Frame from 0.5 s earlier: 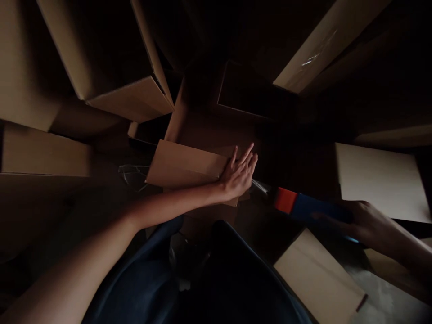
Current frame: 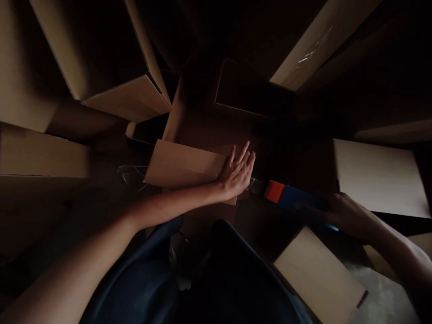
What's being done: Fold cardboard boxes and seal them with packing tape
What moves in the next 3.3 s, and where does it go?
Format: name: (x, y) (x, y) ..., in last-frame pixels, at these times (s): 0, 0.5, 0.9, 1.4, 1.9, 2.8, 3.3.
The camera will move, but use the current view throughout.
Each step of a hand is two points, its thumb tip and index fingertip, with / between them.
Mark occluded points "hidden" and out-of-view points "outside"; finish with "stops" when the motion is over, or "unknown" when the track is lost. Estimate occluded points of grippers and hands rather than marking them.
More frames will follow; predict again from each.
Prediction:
orange and blue tape dispenser: hidden (263, 188) (254, 190) (246, 174) (239, 160) (246, 177) (246, 177)
left hand: (248, 168)/(254, 153) (247, 170)/(255, 154) (250, 168)/(255, 154) (256, 169)/(256, 153) (259, 167)/(259, 150) (191, 120)/(197, 117) (157, 144)/(161, 132)

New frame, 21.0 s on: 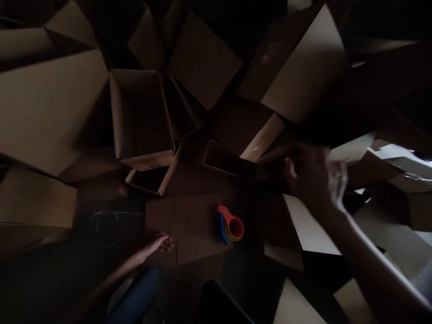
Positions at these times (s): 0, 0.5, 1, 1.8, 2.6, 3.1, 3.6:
right hand: (280, 167)/(282, 160) (219, 238)/(228, 229) (223, 238)/(229, 226) (222, 235)/(228, 228) (223, 236)/(228, 229) stops

